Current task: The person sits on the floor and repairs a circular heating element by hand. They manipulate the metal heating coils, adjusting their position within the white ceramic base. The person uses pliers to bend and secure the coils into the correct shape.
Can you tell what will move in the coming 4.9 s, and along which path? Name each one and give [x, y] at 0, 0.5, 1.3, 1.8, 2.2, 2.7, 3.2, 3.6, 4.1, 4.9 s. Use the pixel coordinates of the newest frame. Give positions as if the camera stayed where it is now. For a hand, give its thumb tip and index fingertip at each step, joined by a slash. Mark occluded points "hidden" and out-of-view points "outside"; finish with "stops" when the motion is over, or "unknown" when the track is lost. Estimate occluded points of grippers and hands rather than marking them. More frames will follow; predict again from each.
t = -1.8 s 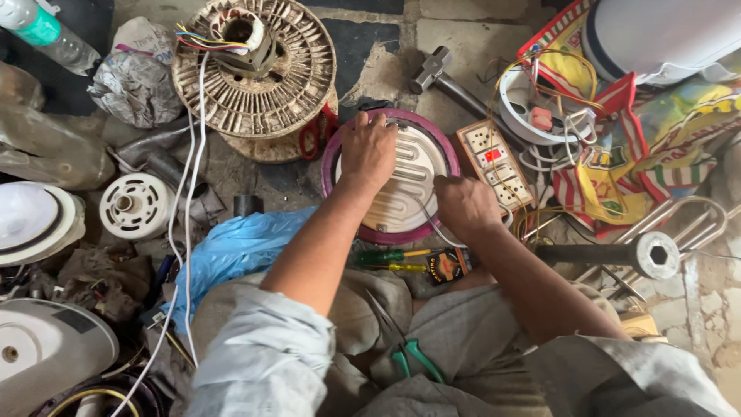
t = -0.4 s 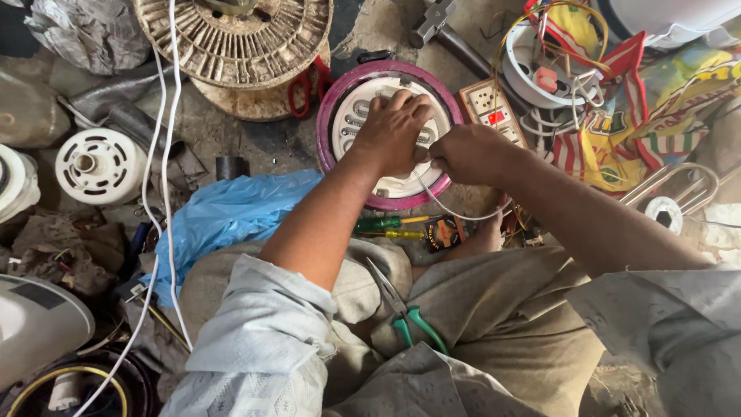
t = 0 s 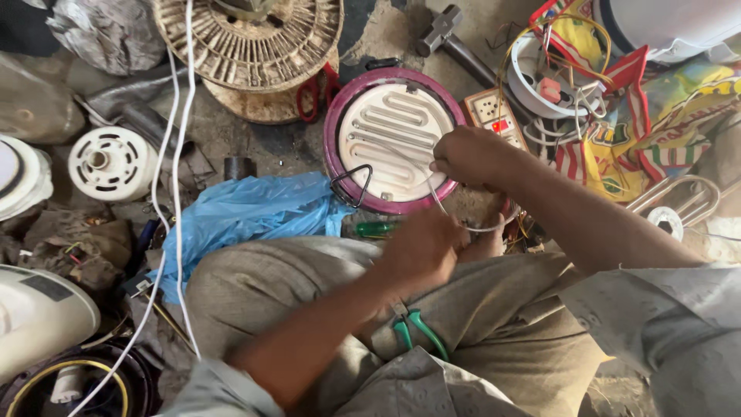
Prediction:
thin coiled metal heating wire: [440, 202] [429, 187] [420, 191] [404, 200] [393, 192] [385, 165] [392, 164] [392, 168] [382, 170] [368, 105]
left hand: [447, 245]/[464, 237] [478, 185]/[478, 184] [404, 228]/[407, 207] [391, 237]/[388, 223] [388, 222]/[392, 197] [365, 183]/[352, 176] [370, 169]/[361, 167] [367, 176]/[362, 174] [371, 167]/[360, 161] [363, 159]/[367, 154]
right hand: [435, 170]/[446, 168] [427, 174]/[442, 171] [444, 177]/[440, 165] [445, 199]/[437, 167] [440, 205]/[429, 182] [440, 204]/[425, 182] [435, 209]/[424, 182] [427, 211]/[412, 184] [421, 205]/[404, 182] [423, 203]/[406, 178]

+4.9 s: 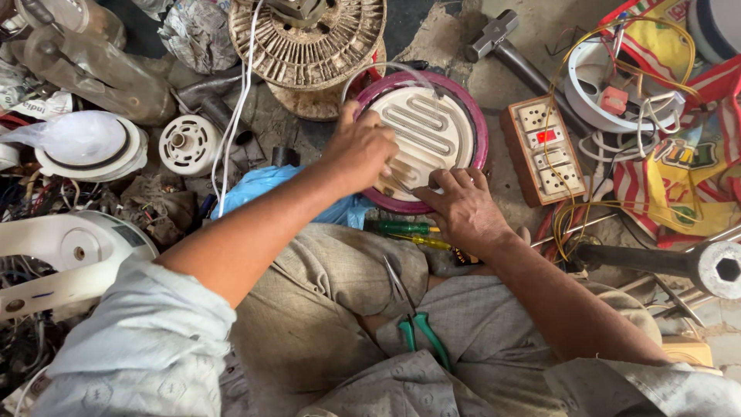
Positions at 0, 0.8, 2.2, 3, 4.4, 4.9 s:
thin coiled metal heating wire: [388, 116] [394, 159] [381, 124] [397, 142] [419, 128] [442, 124]
left hand: [380, 168]/[384, 163] [386, 193]/[373, 185] [371, 177]/[365, 165] [379, 149]/[381, 150] [385, 161]/[386, 157] [397, 167]/[395, 166]
right hand: [431, 219]/[416, 192] [425, 221]/[417, 188] [383, 215]/[384, 183] [382, 222]/[384, 184] stops

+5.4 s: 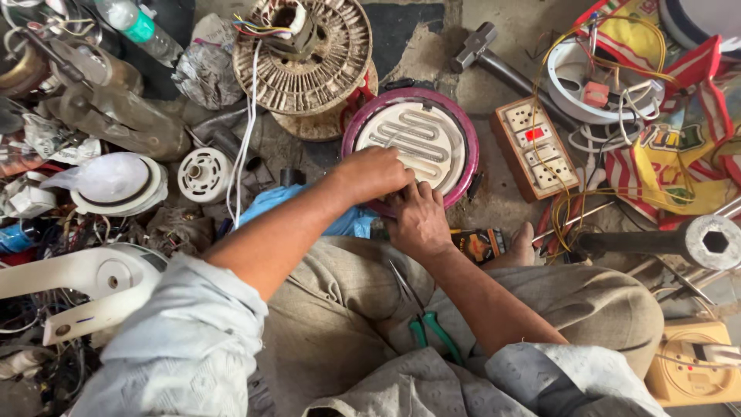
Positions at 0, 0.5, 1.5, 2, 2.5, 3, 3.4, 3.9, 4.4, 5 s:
thin coiled metal heating wire: [408, 145] [391, 136] [427, 153] [431, 150] [433, 149] [436, 156] stops
left hand: [394, 178]/[396, 174] [350, 181]/[353, 176] [373, 171]/[370, 166] [373, 175]/[372, 169] [375, 176]/[385, 173] [380, 178]/[388, 177] [381, 178]/[384, 174] [385, 185]/[385, 172] [385, 188]/[383, 158] [377, 189]/[385, 162]
right hand: [388, 222]/[391, 192] [388, 223]/[383, 187] [387, 226]/[383, 190] [388, 227]/[381, 192] [396, 224]/[378, 188] [399, 228]/[385, 188] [393, 226]/[387, 197] [420, 195]/[403, 181] [421, 203]/[407, 192] [422, 206]/[408, 196]

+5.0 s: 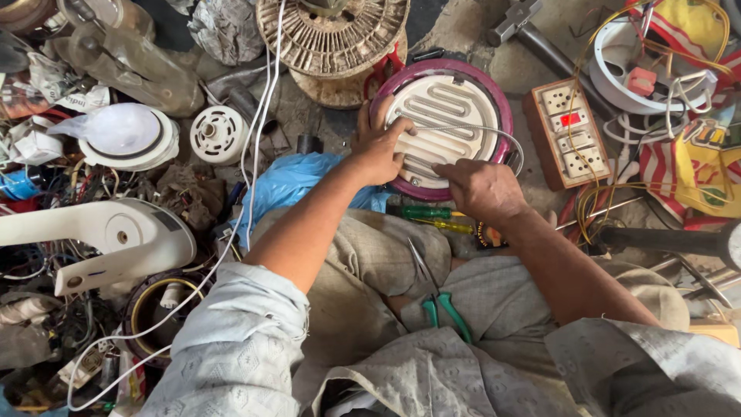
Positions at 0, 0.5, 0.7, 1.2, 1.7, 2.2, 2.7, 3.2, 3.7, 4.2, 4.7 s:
thin coiled metal heating wire: [465, 129] [469, 128] [466, 127] [466, 128] [463, 125] [458, 121] [453, 105] [450, 99] [432, 115] [401, 138] [396, 134]
left hand: [401, 160]/[414, 132] [405, 191]/[401, 160] [400, 202]/[405, 163] [407, 180]/[420, 166] [421, 206]/[428, 173] [422, 209]/[434, 173] [417, 201]/[434, 169] [416, 194]/[436, 166] [415, 197]/[431, 170] [416, 195]/[430, 168] [416, 198]/[427, 173]
right hand: [450, 180]/[437, 168] [452, 178]/[440, 166] [453, 178]/[440, 166] [448, 173]/[454, 165] [450, 170]/[456, 159] [450, 167]/[455, 162] [447, 169]/[447, 156] [442, 156]/[436, 150] [422, 147]/[417, 142] [399, 144]/[388, 133] [394, 135]/[384, 120]

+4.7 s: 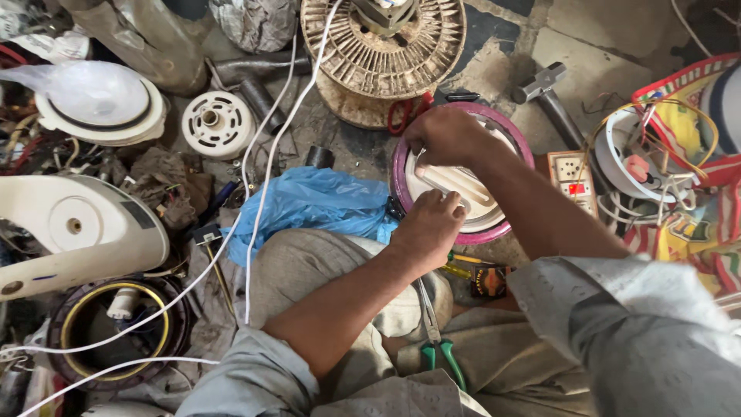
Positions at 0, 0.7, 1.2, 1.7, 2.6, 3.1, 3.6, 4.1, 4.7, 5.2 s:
thin coiled metal heating wire: [431, 169] [450, 168] [454, 175] [458, 178] [454, 178] [460, 173] stops
left hand: [442, 238]/[458, 216] [444, 239]/[460, 209] [409, 202]/[424, 167] [400, 198]/[426, 174] [407, 193]/[427, 170] [411, 189]/[421, 170] [410, 190]/[423, 168] [410, 191]/[422, 170] [418, 179]/[428, 169] [429, 180]/[430, 172]
right hand: [425, 168]/[418, 150] [427, 170]/[442, 166] [428, 172]/[443, 165] [429, 173]/[446, 170] [429, 172]/[444, 167] [463, 194]/[455, 186] [494, 212]/[481, 199] [497, 213]/[479, 201] [478, 213]/[462, 196] [491, 213]/[477, 196]

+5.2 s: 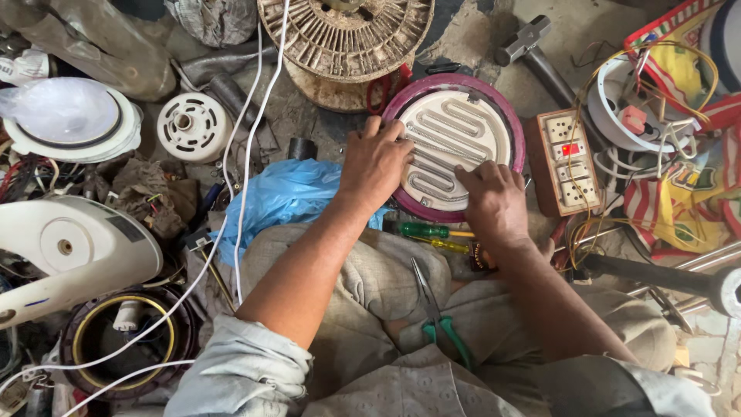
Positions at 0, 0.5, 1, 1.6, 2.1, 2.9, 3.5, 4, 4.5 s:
thin coiled metal heating wire: [440, 154] [447, 156] [452, 152] [461, 156] [464, 164] [463, 159] [454, 155] [455, 151] [442, 148]
left hand: [406, 159]/[407, 151] [417, 158]/[433, 146] [414, 168]/[443, 147] [429, 171]/[460, 156] [444, 173]/[459, 159] [441, 163]/[454, 158] [435, 152]/[442, 150] [439, 155]/[441, 152] [402, 121]/[416, 102]
right hand: [473, 186]/[457, 171] [485, 195]/[464, 175] [490, 210]/[468, 180] [487, 205]/[474, 177] [479, 177]/[487, 166] [481, 169]/[476, 163] [478, 181]/[471, 165] stops

